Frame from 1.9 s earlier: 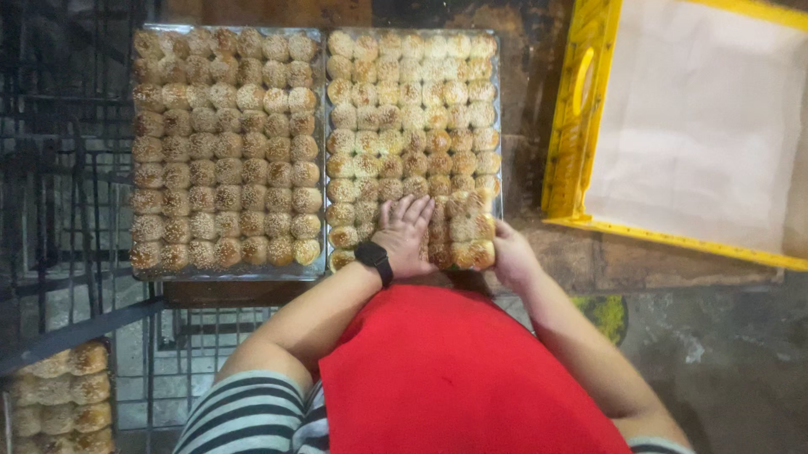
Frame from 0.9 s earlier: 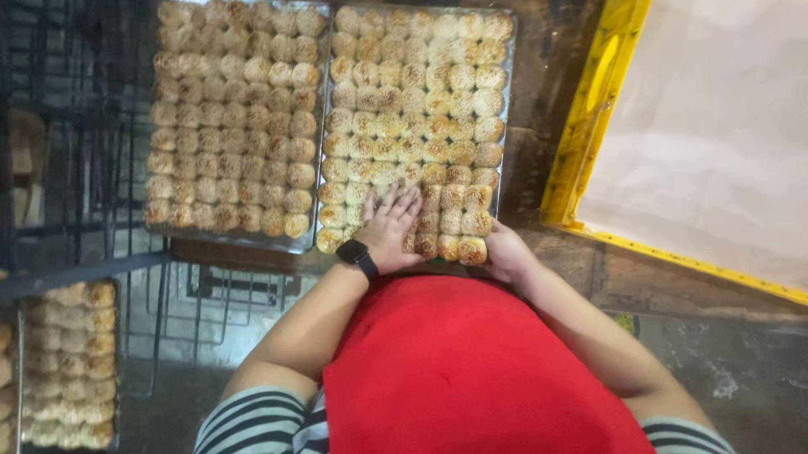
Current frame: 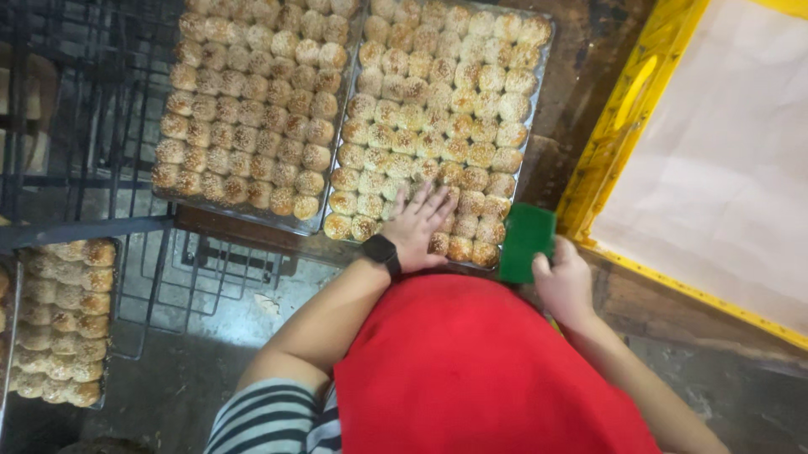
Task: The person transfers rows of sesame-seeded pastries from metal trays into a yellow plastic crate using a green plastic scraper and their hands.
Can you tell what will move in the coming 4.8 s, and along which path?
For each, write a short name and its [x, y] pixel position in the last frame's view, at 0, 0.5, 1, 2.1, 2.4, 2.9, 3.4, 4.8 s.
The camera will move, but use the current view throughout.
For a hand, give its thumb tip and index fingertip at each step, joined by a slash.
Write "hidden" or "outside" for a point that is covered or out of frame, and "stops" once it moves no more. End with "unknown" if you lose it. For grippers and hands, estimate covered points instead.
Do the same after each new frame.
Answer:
green plastic scraper: [526, 243] [460, 233] [445, 240] [516, 238] [481, 249] [578, 233] [712, 212] [702, 172]
yellow plastic crate: [713, 158] [713, 158] [713, 158] [713, 158] [713, 158] [713, 158] outside [715, 178]
block of six sesame pastries: [480, 230] [480, 230] [480, 230] [480, 230] [469, 219] [536, 227] [781, 180] [638, 52]
left hand: [446, 264]/[452, 196] [431, 264]/[445, 188] [431, 253]/[445, 186] [440, 257]/[455, 189] [442, 254]/[455, 187] [494, 252]/[507, 164] [602, 190]/[603, 125] [390, 234]/[381, 163]
right hand: [535, 253]/[543, 235] [468, 242]/[489, 195] [453, 243]/[468, 201] [530, 254]/[543, 237] [492, 237]/[503, 218] [556, 241]/[550, 214] [782, 207]/[785, 181] [721, 204]/[724, 180]

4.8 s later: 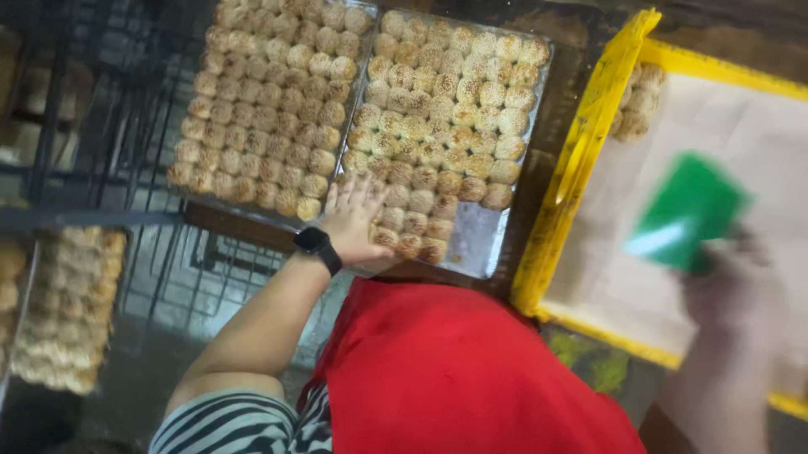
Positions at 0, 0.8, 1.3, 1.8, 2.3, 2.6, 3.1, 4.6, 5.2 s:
green plastic scraper: [688, 212] [486, 244] [481, 251] [464, 247] [445, 241] [532, 209] [700, 148] [720, 162] [760, 139]
block of six sesame pastries: [427, 227] [427, 227] [427, 227] [427, 227] [422, 231] [443, 220] [659, 136] [682, 108] [682, 108]
left hand: [393, 252]/[388, 185] [368, 258]/[374, 194] [370, 259]/[376, 194] [371, 259]/[377, 194] [392, 267]/[402, 198] [400, 264]/[403, 176] [370, 247]/[325, 178] [374, 264]/[320, 208] [354, 261]/[321, 204]
right hand: [706, 243]/[709, 221] [494, 250]/[510, 237] [492, 258]/[507, 249] [450, 242]/[457, 224] [438, 236]/[435, 219] [459, 228]/[452, 210] [700, 155]/[699, 133] [734, 161]/[727, 164] [786, 159]/[798, 140]

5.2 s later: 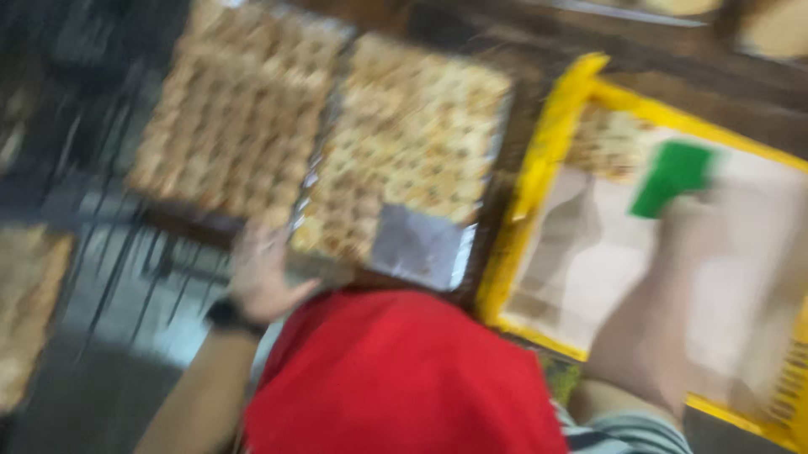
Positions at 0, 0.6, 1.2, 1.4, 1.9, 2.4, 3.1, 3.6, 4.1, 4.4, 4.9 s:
green plastic scraper: [673, 179] [407, 270] [367, 254] [378, 252] [383, 250] [374, 244] [367, 236] [412, 234] [668, 215] [685, 163] [690, 162]
block of six sesame pastries: [350, 230] [350, 230] [350, 230] [350, 230] [350, 230] [346, 246] [341, 247] [398, 231] [645, 194] [654, 157] [646, 157]
left hand: [316, 281]/[285, 223] [286, 278]/[285, 201] [288, 269]/[288, 199] [288, 268]/[287, 198] [287, 268]/[287, 197] [295, 282]/[298, 211] [307, 273]/[315, 217] [292, 252]/[283, 193] [315, 279]/[284, 231] [320, 299]/[284, 255] [312, 323]/[266, 287]
right hand: [693, 197]/[701, 182] [416, 272]/[434, 257] [372, 252]/[385, 243] [383, 254]/[397, 247] [388, 251]/[400, 242] [368, 245]/[368, 235] [359, 250]/[358, 232] [411, 243]/[410, 216] [671, 208]/[673, 192] [685, 164]/[688, 151] [708, 157]/[712, 148]

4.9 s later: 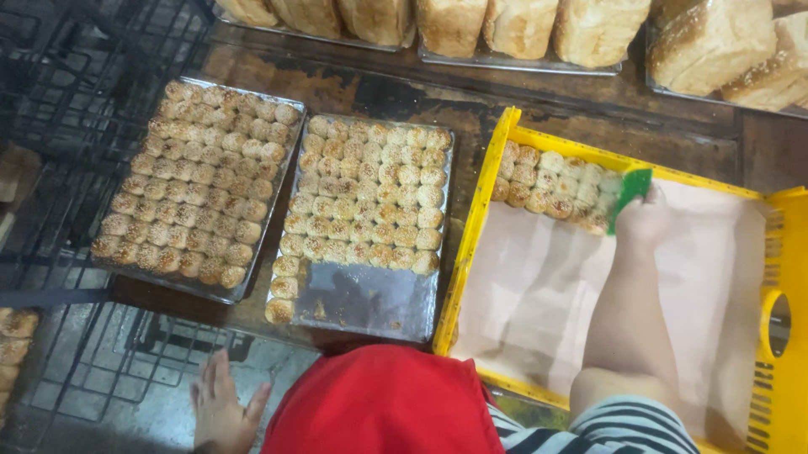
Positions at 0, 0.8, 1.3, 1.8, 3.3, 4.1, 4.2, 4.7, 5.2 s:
green plastic scraper: [631, 198] [374, 291] [427, 268] [434, 269] [399, 244] [408, 242] [401, 243] [544, 254] [692, 266]
block of six sesame pastries: [417, 237] [417, 237] [417, 237] [417, 237] [377, 259] [386, 253] [382, 253] [434, 229] [662, 257]
left hand: [265, 387]/[217, 353] [285, 323]/[280, 265] [265, 324]/[274, 273] [259, 294]/[250, 221] [283, 280]/[274, 210] [350, 288]/[359, 224] [349, 287]/[357, 221] [345, 249]/[318, 183] [208, 368]/[168, 342]
right hand: [646, 193]/[649, 184] [399, 295]/[407, 277] [439, 271]/[454, 257] [442, 278]/[461, 270] [398, 260]/[403, 246] [398, 253]/[406, 241] [393, 249]/[397, 236] [458, 237]/[451, 220] [691, 263]/[686, 246]

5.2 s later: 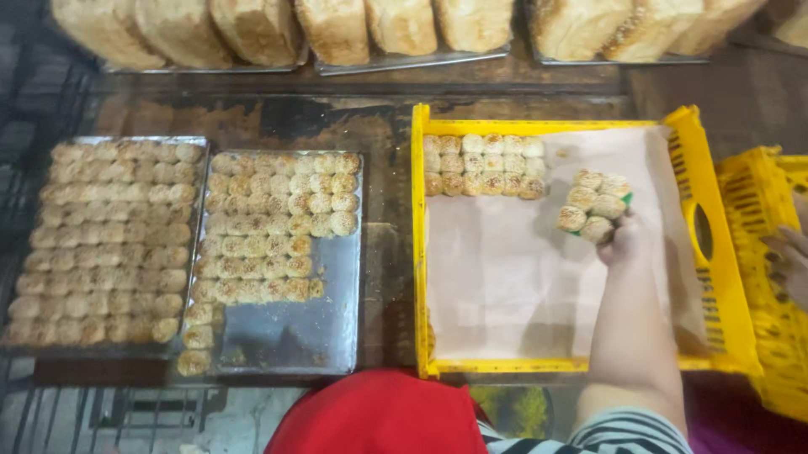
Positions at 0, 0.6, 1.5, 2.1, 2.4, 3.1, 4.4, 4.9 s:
green plastic scraper: [619, 208] [629, 153] [451, 213] [328, 259] [325, 257] [306, 252] hidden [602, 208]
block of six sesame pastries: [593, 207] [567, 149] stops
block of six sesame pastries: [287, 269] [287, 269] [287, 269] [287, 269] [287, 269] [274, 261] [286, 240] [574, 192]
left hand: [171, 424]/[123, 407] [181, 433]/[129, 422] [239, 343]/[213, 290] [235, 293]/[223, 234] [234, 293]/[223, 236] [242, 298]/[239, 235] [239, 298]/[213, 223] [260, 344]/[220, 305]
right hand: [617, 205]/[609, 191] [645, 161]/[651, 149] [498, 198]/[509, 173] [332, 273]/[351, 253] [327, 257]/[334, 243] [302, 258]/[305, 248] [322, 240]/[318, 223] [609, 195]/[595, 182]

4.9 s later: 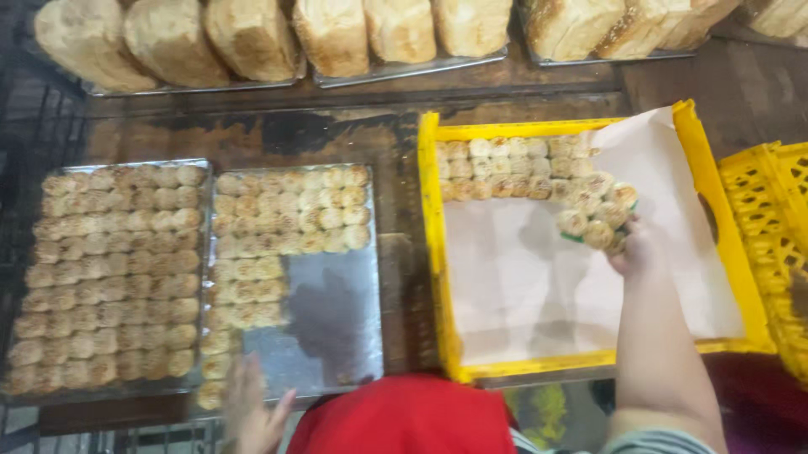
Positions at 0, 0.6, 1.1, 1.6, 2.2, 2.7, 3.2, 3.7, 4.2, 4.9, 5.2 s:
green plastic scraper: [619, 221] [655, 143] [711, 135] [623, 203] [579, 190] [484, 175] [545, 165] [600, 164] [478, 214] [299, 287] [289, 288]
block of six sesame pastries: [597, 211] [637, 160] [638, 154] [638, 154] [638, 154] [638, 154] [638, 154] hidden hidden hidden hidden
left hand: [293, 393]/[249, 356] [286, 431]/[227, 412] [291, 422]/[236, 405] [299, 424]/[240, 406] [298, 431]/[240, 411] [303, 424]/[246, 403] [301, 416]/[248, 405] [295, 432]/[235, 407] [259, 421]/[199, 380] [230, 338]/[192, 288] [227, 335]/[196, 284]
right hand: [625, 208]/[609, 196] [671, 146]/[671, 148] [726, 155]/[729, 143] [642, 198]/[644, 194] [595, 185]/[599, 176] [494, 163]/[496, 156] [562, 157]/[562, 152] [600, 171]/[602, 169] unknown

